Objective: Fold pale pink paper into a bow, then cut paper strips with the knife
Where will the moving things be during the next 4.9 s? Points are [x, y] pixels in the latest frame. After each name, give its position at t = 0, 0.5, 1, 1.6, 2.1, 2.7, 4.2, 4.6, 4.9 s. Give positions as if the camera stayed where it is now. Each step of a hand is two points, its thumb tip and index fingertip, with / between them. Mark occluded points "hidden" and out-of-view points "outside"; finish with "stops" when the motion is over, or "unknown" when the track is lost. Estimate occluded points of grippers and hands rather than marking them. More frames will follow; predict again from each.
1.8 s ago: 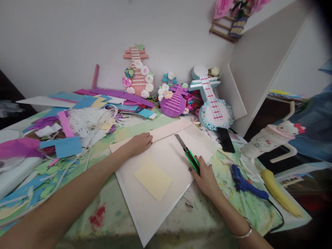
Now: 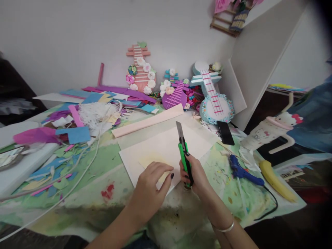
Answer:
green and black utility knife: [185, 160] [182, 176] [175, 196] [172, 170] [168, 169] [168, 170] [168, 171] [167, 168] [165, 167]
small yellow paper rectangle: [155, 164] [155, 164] [155, 164] [154, 165] [155, 159] [155, 159] [158, 158] [157, 157] [156, 157]
left hand: [169, 175]/[175, 173] [166, 174]/[170, 166] [168, 187]/[167, 181] [150, 216]/[153, 205] [144, 208]/[152, 203] [128, 144]/[128, 136] [143, 115]/[143, 115] [140, 117]/[141, 118] [139, 116]/[141, 116]
right hand: [185, 153]/[183, 167] [181, 181]/[176, 172] [177, 200]/[177, 176] [172, 179]/[166, 168] [173, 177]/[162, 169] [170, 181]/[161, 171] [171, 179]/[162, 167] [169, 176]/[160, 166] [167, 176]/[159, 166]

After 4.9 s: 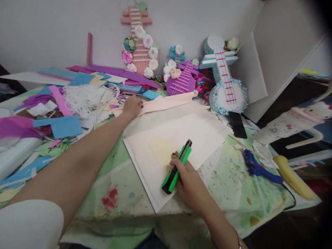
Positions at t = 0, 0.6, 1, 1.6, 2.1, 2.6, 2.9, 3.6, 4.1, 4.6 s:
green and black utility knife: [177, 167] [187, 172] [184, 176] [170, 185] [170, 199] [181, 200] [183, 203] [185, 201] stops
small yellow paper rectangle: [164, 154] [165, 158] [163, 158] [156, 159] [153, 168] [154, 173] stops
left hand: [141, 104]/[143, 104] [152, 153]/[155, 148] [152, 157]/[154, 145] [143, 144]/[152, 142] [147, 153]/[152, 148] [146, 156]/[151, 150] stops
right hand: [180, 177]/[170, 166] [184, 182]/[177, 174] [186, 187]/[175, 179] [174, 196]/[160, 187] [169, 204]/[158, 202] [177, 203]/[169, 200] [178, 203]/[170, 202] [179, 201]/[172, 198] [181, 199]/[172, 198] [182, 200]/[173, 198]

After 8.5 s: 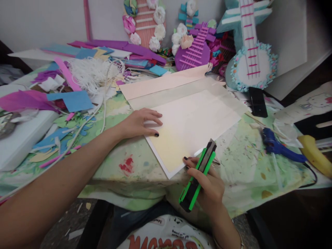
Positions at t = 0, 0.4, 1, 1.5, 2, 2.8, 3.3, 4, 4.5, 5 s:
green and black utility knife: [199, 176] [199, 176] [198, 176] [198, 176] [201, 176] [233, 129] [197, 115] [201, 128] stops
left hand: [159, 134]/[161, 125] [159, 133]/[161, 125] [161, 134]/[167, 135] [167, 145]/[176, 145] [177, 158]/[178, 143] [177, 158]/[178, 143] [179, 157]/[175, 132] [181, 158]/[174, 132] stops
right hand: [193, 176]/[187, 172] [194, 176]/[187, 172] [193, 176]/[188, 171] [195, 175]/[188, 170] [196, 178]/[192, 174] [218, 124]/[219, 122] [182, 115]/[180, 110] [183, 126]/[178, 119] [181, 127]/[176, 120] [181, 128]/[177, 121]

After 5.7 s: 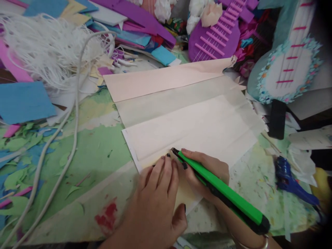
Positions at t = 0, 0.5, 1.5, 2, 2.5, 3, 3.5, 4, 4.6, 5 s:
green and black utility knife: [219, 188] [219, 191] [220, 198] [221, 202] [222, 205] [224, 208] [225, 211] [227, 214] [227, 214] [228, 218]
right hand: [189, 163]/[181, 155] [190, 164]/[181, 157] [188, 169]/[181, 158] [189, 169]/[182, 158] [190, 171]/[184, 160] [191, 174]/[186, 163] [194, 177]/[187, 169] [194, 180]/[187, 169] [193, 181]/[186, 170] [196, 182]/[188, 172]

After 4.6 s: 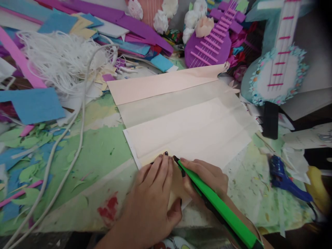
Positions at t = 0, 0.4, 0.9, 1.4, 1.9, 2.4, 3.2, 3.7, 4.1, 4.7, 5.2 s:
green and black utility knife: [216, 203] [218, 205] [219, 206] [220, 208] [223, 210] [224, 213] [227, 218] [228, 220] [230, 224] [232, 229] [233, 230]
right hand: [188, 175]/[181, 165] [190, 176]/[183, 167] [191, 177]/[183, 168] [191, 178]/[184, 169] [194, 178]/[188, 169] [195, 181]/[186, 171] [197, 183]/[189, 173] [197, 185]/[189, 175] [198, 188]/[190, 178] [199, 192]/[192, 181] [201, 194]/[194, 183]

